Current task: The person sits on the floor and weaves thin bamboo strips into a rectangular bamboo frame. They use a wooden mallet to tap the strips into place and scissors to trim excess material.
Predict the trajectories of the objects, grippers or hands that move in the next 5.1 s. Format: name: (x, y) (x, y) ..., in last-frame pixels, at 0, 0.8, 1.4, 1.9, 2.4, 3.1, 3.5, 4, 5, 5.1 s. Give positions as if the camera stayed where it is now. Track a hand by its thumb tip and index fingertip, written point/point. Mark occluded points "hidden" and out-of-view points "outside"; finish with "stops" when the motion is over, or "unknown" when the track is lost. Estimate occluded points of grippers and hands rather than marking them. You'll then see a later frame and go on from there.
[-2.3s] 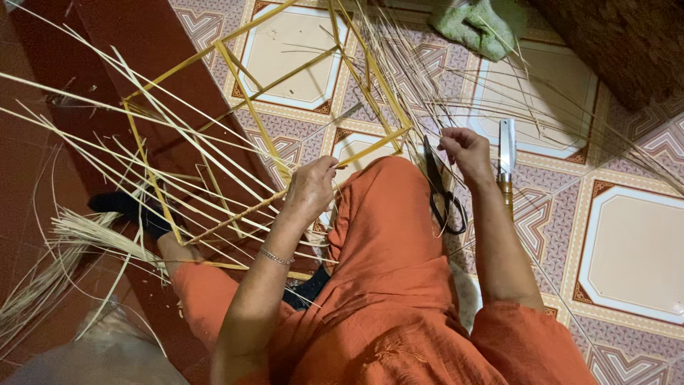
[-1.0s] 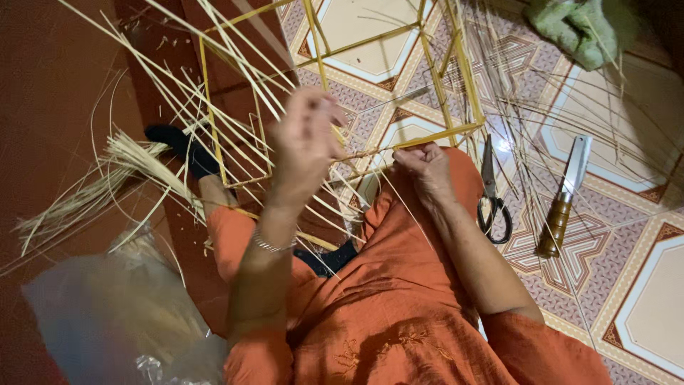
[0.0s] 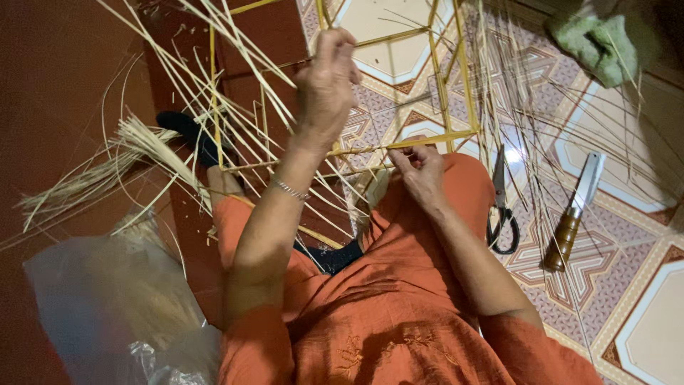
rectangular bamboo frame: (342, 70) (334, 74) (324, 78) (320, 83) (317, 88) (313, 101) (301, 90) (319, 91) (322, 75) (325, 73)
flat tan binding strip: (310, 232) (310, 232) (310, 232) (310, 232) (310, 232) (310, 232) (141, 249) (215, 260) (350, 282) (344, 280)
thin pale bamboo strip: (369, 120) (364, 104) (377, 111) hidden hidden hidden hidden hidden (374, 107) (375, 97)
left hand: (351, 44)/(359, 42) (378, 120)/(377, 124) (378, 127)/(378, 132) (378, 129)/(379, 134) (381, 130)/(380, 127) (213, 196)/(213, 195) (179, 185)/(175, 182) (274, 243)/(267, 232) (384, 224)/(381, 230) (363, 171)/(366, 168)
right hand: (393, 153)/(395, 155) (388, 151)/(387, 148) (387, 148)/(387, 149) (387, 147)/(389, 147) (381, 148)/(383, 149) (382, 141)/(388, 151) (373, 142)/(377, 152) (378, 149)/(379, 152) (383, 143)/(381, 148) (383, 142)/(381, 149)

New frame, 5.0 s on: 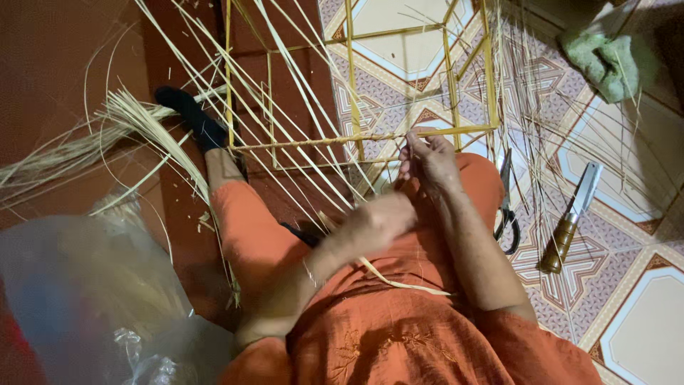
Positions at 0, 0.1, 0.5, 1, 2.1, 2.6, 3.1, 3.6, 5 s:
flat tan binding strip: (374, 271) (371, 267) (373, 269) (403, 286) (428, 295) (418, 285) (418, 283) (404, 280) (470, 20)
thin pale bamboo strip: (407, 96) (408, 87) (415, 72) (418, 74) (400, 70) (411, 68) (405, 64) (405, 61) (416, 50)
left hand: (411, 215)/(406, 221) (394, 159)/(396, 157) (416, 129)/(410, 132) (411, 129)/(409, 133) (408, 131)/(406, 134) (410, 131)/(409, 129) (411, 131)/(408, 130) (411, 132)/(408, 130) (413, 130)/(414, 124)
right hand: (413, 134)/(409, 139) (412, 133)/(409, 140) (413, 138)/(410, 137) (438, 140)/(432, 126) (408, 150)/(400, 158) (407, 168)/(406, 163) (412, 176)/(407, 173) (405, 164)/(397, 164) outside

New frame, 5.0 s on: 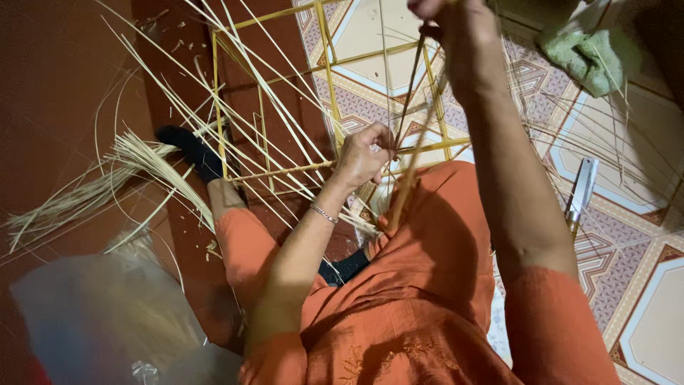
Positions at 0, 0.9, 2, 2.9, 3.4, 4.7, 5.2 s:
flat tan binding strip: (433, 43) (442, 111) (422, 175) (434, 54) (389, 60) (479, 83) (427, 14)
thin pale bamboo strip: (386, 75) (390, 77) (376, 93) (381, 71) hidden (385, 65) (373, 64)
right hand: outside/(427, 17) (443, 138)/(424, 144) (410, 195)/(413, 195) outside/(425, 14) (351, 31)/(387, 47) (495, 85)/(495, 98) (420, 90)/(424, 87)

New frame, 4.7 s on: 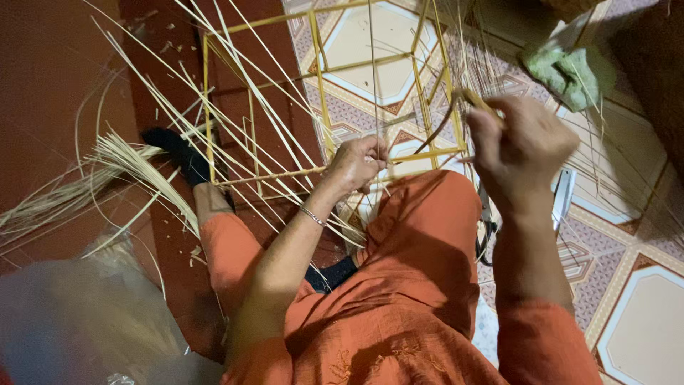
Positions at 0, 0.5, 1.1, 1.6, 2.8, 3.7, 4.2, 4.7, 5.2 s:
flat tan binding strip: (465, 96) (415, 28) (437, 180) (487, 119) (430, 113) (406, 140) (412, 151) (429, 257) (443, 48)
thin pale bamboo strip: (375, 75) (364, 74) (363, 86) (366, 84) (377, 87) (378, 87) hidden hidden hidden
left hand: (386, 161)/(388, 156) (376, 163)/(382, 154) (380, 166)/(378, 156) (382, 167)/(386, 161) (385, 157)/(388, 147) (377, 143)/(382, 142) (373, 163)/(383, 162) (384, 160)/(384, 157) (388, 163)/(390, 151)
right hand: (480, 98)/(480, 111) (409, 101)/(412, 98) (415, 216)/(421, 215) (589, 126)/(557, 133) (342, 26)/(365, 18) (402, 179)/(401, 177) (396, 195)/(392, 190) (450, 278)/(437, 281) outside

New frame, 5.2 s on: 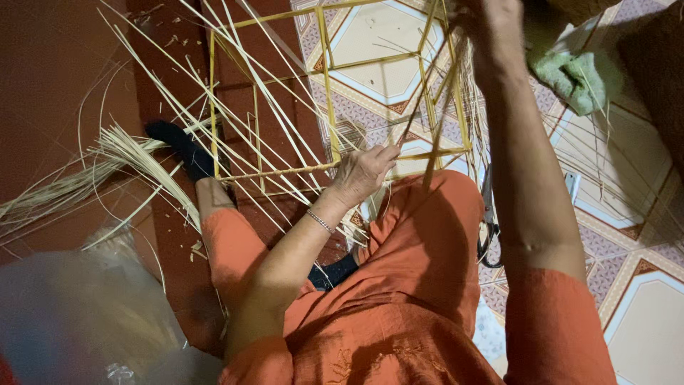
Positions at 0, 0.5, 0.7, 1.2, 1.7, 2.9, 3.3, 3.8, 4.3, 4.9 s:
rectangular bamboo frame: (335, 88) (336, 91) (334, 90) (339, 92) (350, 94) (353, 86) (343, 92) stops
flat tan binding strip: (454, 48) (427, 23) (424, 76) (431, 82) (418, 149) (423, 179) (419, 144) (407, 175) (418, 199) (502, 110)
thin pale bamboo strip: hidden hidden hidden hidden hidden (516, 159) (462, 181) (210, 125) (405, 80) (395, 95)
left hand: (394, 162)/(396, 150) (377, 165)/(389, 160) (383, 166)/(391, 170) (401, 159)/(399, 156) (406, 157)/(402, 159) (405, 158)/(411, 144) (454, 205)/(455, 198) (276, 140)/(286, 128) (402, 117)/(404, 123) (400, 154)/(399, 147)
right hand: outside (346, 86)/(353, 45) (412, 115)/(410, 130) (400, 172)/(399, 158) (424, 230)/(417, 232) (515, 213)/(520, 216) (455, 235)/(462, 234) (412, 191)/(409, 186) (438, 221)/(435, 228) (512, 133)/(489, 151)

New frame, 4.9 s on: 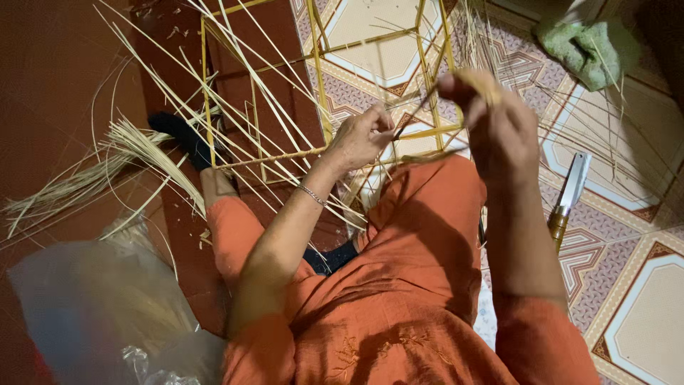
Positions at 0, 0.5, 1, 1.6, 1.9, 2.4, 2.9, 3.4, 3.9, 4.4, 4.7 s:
flat tan binding strip: (470, 80) (433, 65) (464, 32) (398, 24) (400, 51) (403, 59) (404, 74) (424, 76) (400, 103) (475, 181) (481, 98)
thin pale bamboo strip: (383, 75) (378, 78) (374, 84) (384, 76) (368, 80) (363, 56) (358, 53) (342, 57) (350, 53) (371, 54) (381, 64)
left hand: (390, 136)/(389, 128) (391, 138)/(393, 124) (389, 139)/(396, 131) (393, 136)/(393, 137) (381, 142)/(389, 145) (393, 135)/(396, 134) (391, 135)/(396, 135) (392, 136)/(395, 134) (398, 135)/(400, 127) (389, 146)/(394, 123) (397, 144)/(398, 129)
right hand: (488, 106)/(467, 126) outside (356, 24)/(358, 11) (394, 156)/(395, 150) (398, 157)/(399, 154) (387, 160)/(386, 152) (386, 157)/(385, 148) (397, 166)/(400, 173) (406, 202)/(408, 203) (579, 169)/(537, 178) outside/(508, 14)

